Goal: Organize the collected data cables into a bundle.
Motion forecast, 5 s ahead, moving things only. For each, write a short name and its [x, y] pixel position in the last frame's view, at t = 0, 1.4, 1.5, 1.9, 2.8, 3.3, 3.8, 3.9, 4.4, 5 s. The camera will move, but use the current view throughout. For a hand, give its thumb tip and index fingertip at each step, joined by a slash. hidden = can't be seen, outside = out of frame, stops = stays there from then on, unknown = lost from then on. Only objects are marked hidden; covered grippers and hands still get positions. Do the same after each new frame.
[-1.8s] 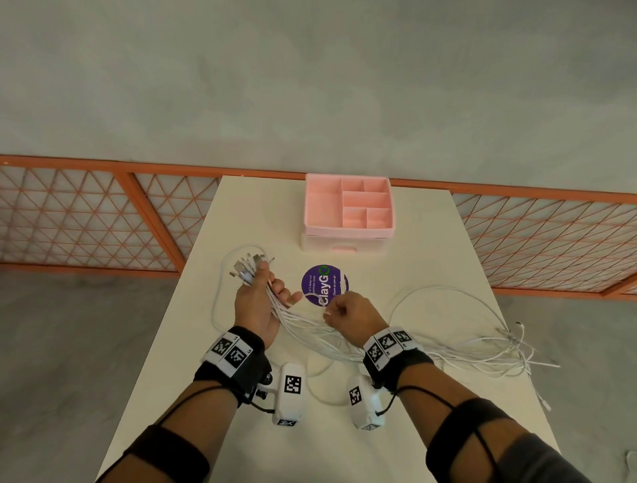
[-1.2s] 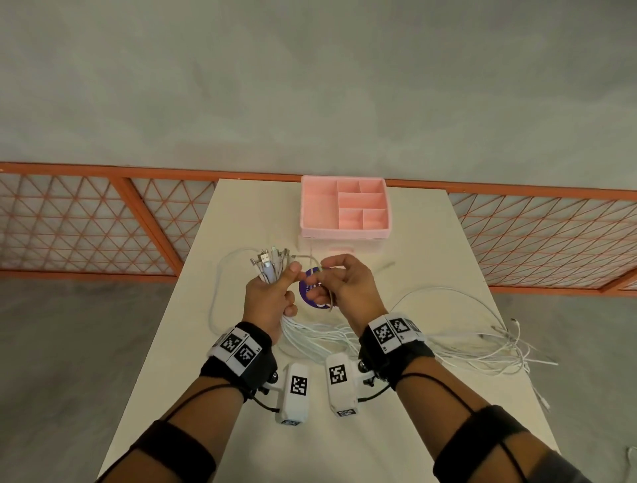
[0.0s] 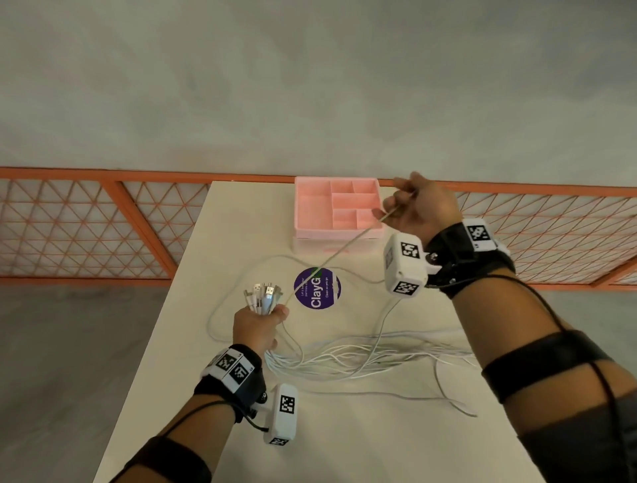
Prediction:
bundle of white data cables: [333, 357] [341, 353] [342, 353] [343, 352] [324, 284] [350, 316] [303, 366] [296, 369] [263, 370] [272, 338]
white cable with green tie: [350, 242] [366, 273] [364, 269] [424, 278] [390, 277] [390, 277] [390, 277] [390, 277] [355, 268] [373, 271]
left hand: [286, 309]/[280, 312] [299, 296]/[291, 302] [299, 293]/[294, 298] [284, 291]/[283, 295] [226, 186]/[237, 203] [253, 255]/[256, 272] [227, 309]/[225, 325] [223, 312]/[222, 327] [218, 306]/[218, 321] [257, 255]/[250, 272]
right hand: [410, 178]/[397, 184] [383, 226]/[379, 232] [390, 215]/[383, 219] [491, 242]/[488, 225] [385, 325]/[390, 328] [490, 297]/[495, 306] [329, 345]/[348, 315] [284, 332]/[295, 314] [269, 336]/[259, 327] [271, 272]/[275, 270]

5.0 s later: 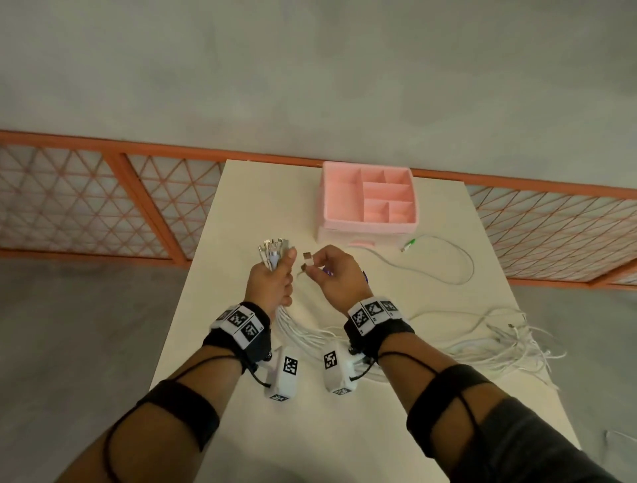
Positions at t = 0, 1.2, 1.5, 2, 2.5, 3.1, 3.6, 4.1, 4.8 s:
bundle of white data cables: [311, 341] [348, 317] [352, 328] [366, 332] [382, 339] [384, 339] [347, 271] [411, 292] [382, 354]
white cable with green tie: [423, 274] [472, 287] [475, 284] [403, 255] [469, 266] [424, 301] hidden hidden hidden
left hand: [294, 249]/[287, 268] [301, 218]/[303, 240] [348, 263]/[342, 261] [308, 251]/[302, 253] [330, 265]/[322, 268] [343, 246]/[339, 255] [265, 156]/[280, 162] [300, 226]/[308, 237] [341, 272]/[341, 287]
right hand: [308, 269]/[313, 267] [363, 280]/[361, 284] [357, 263]/[355, 263] [425, 258]/[424, 262] [611, 272]/[602, 266] [441, 282]/[442, 274] [370, 301]/[377, 306] [577, 307]/[577, 313] [458, 365]/[464, 324]

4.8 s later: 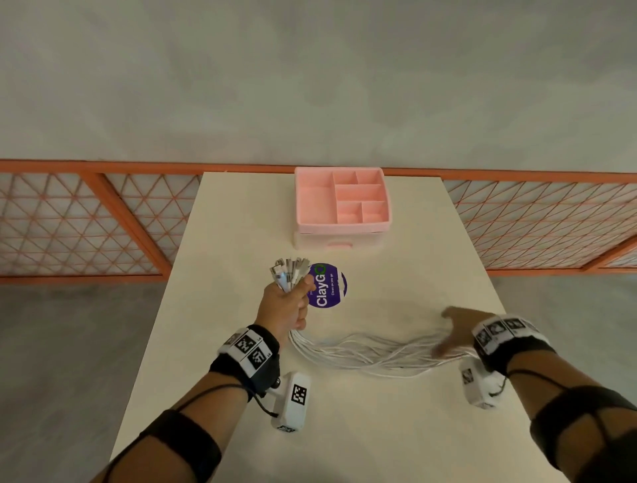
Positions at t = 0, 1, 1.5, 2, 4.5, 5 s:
bundle of white data cables: [353, 354] [317, 345] [302, 308] [314, 321] [344, 258] [346, 291]
left hand: [309, 275]/[311, 290] [313, 293]/[318, 308] [302, 256]/[297, 268] [331, 285]/[333, 300] [339, 162]/[324, 204] [367, 216]/[345, 251]
right hand: [434, 360]/[442, 319] [295, 269]/[286, 254] [294, 323]/[310, 329] [314, 337]/[322, 335] [351, 289]/[361, 307] [332, 222]/[343, 178]

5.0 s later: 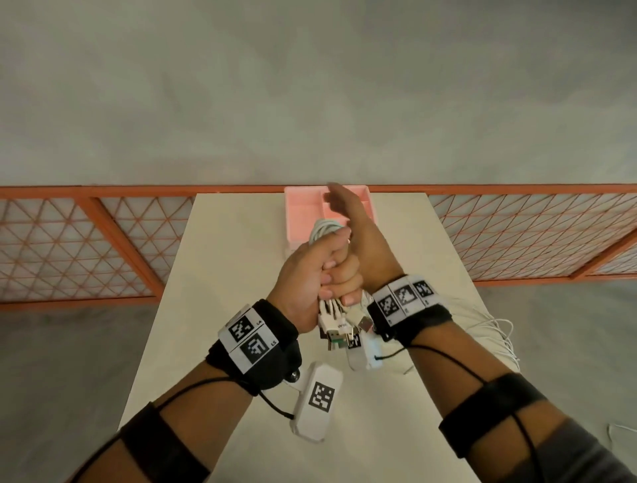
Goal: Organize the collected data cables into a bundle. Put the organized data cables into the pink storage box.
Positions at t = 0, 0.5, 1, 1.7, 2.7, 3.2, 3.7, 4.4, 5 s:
bundle of white data cables: [330, 304] [325, 289] [319, 293] [322, 312] [354, 279] [345, 277] [338, 267] [344, 264] [336, 251]
left hand: [347, 233]/[326, 266] [321, 209]/[307, 244] [303, 224]/[308, 258] [337, 270]/[328, 288] [381, 302]/[379, 293] [364, 285]/[365, 283] [348, 272]/[357, 272] [342, 234]/[328, 255] [325, 211]/[314, 237]
right hand: [316, 239]/[326, 198] [317, 289]/[307, 291] [308, 338]/[329, 339] [338, 350]/[349, 347] [378, 284]/[330, 266] [358, 283]/[352, 277] [361, 275]/[345, 269] [352, 268]/[351, 269] [340, 279]/[352, 295]

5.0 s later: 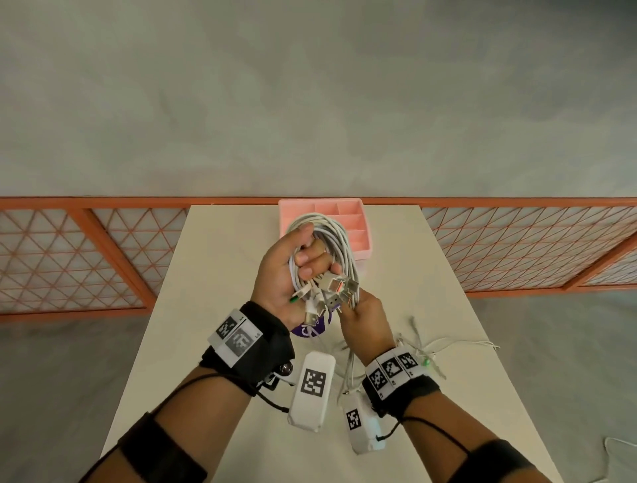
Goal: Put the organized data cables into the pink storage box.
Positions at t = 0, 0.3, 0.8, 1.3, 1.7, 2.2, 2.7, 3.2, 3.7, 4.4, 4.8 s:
bundle of white data cables: [328, 267] [323, 260] [307, 276] [305, 274] [307, 286] [322, 297] [335, 299] [342, 293] [340, 289] [346, 302] [341, 321]
left hand: [317, 228]/[305, 255] [306, 216]/[300, 239] [310, 238]/[307, 245] [336, 270]/[308, 248] [337, 288]/[309, 269] [345, 346]/[323, 297] [329, 321]/[325, 305] [322, 307]/[310, 299] [314, 295]/[305, 293] [326, 320]/[317, 315] [317, 340]/[314, 335]
right hand: [333, 294]/[345, 311] [317, 311]/[326, 325] [299, 344]/[309, 349] [318, 349]/[325, 342] [328, 349]/[319, 337] [338, 321]/[331, 306] [355, 306]/[344, 279] [374, 311]/[386, 292] [379, 303]/[388, 304] [393, 248]/[382, 256] [414, 255]/[408, 240]

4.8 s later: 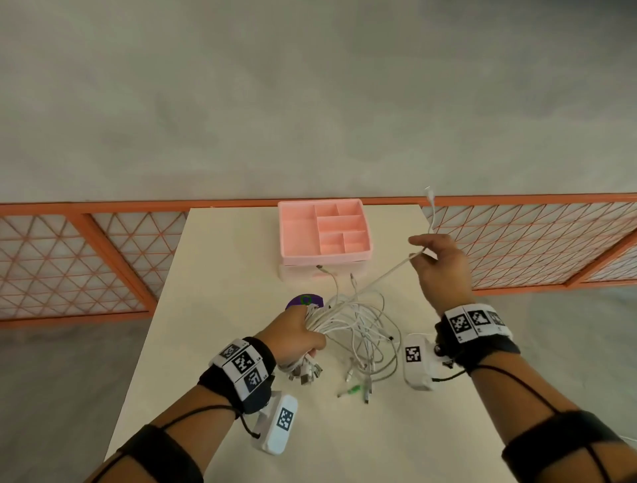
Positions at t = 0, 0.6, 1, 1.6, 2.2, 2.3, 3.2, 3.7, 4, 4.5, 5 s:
bundle of white data cables: [343, 324] [336, 303] [333, 314] [341, 312] [359, 306] [356, 302] [357, 298] [347, 294] [342, 297] [337, 287] [336, 286]
left hand: [319, 344]/[316, 339] [328, 317]/[326, 321] [339, 331]/[338, 327] [345, 327]/[338, 332] [364, 293]/[360, 289] [361, 288]/[358, 286] [356, 280]/[354, 278] [344, 276]/[344, 279] [341, 279]/[338, 283] [333, 268]/[338, 275] [330, 264]/[332, 272]
right hand: [416, 256]/[409, 241] [360, 309]/[369, 246] [336, 318]/[331, 300] [368, 296]/[374, 294] [353, 282]/[373, 269] [351, 283]/[366, 269] [352, 287]/[357, 286] [340, 307]/[346, 300] [352, 314]/[352, 302] [347, 308]/[364, 290] [344, 325]/[348, 304]

